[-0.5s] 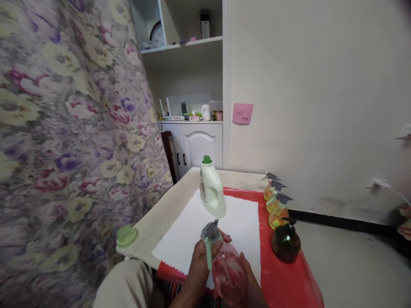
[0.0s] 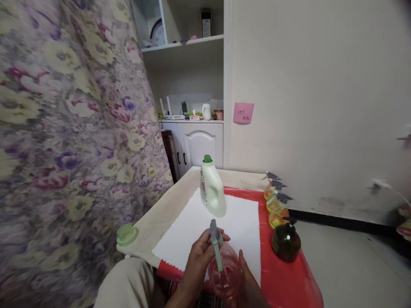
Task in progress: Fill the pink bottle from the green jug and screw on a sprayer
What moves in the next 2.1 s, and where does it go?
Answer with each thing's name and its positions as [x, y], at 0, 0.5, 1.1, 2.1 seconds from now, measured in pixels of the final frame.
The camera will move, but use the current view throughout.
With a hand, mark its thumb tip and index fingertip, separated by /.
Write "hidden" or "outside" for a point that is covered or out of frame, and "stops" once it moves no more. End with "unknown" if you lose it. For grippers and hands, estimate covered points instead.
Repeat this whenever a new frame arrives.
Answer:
pink spray bottle with grey sprayer: [224, 267] [221, 260] [230, 272] [294, 269]
left hand: [220, 241]/[222, 233] [220, 233]/[221, 229] [230, 252]/[233, 240] [225, 250]/[227, 248]

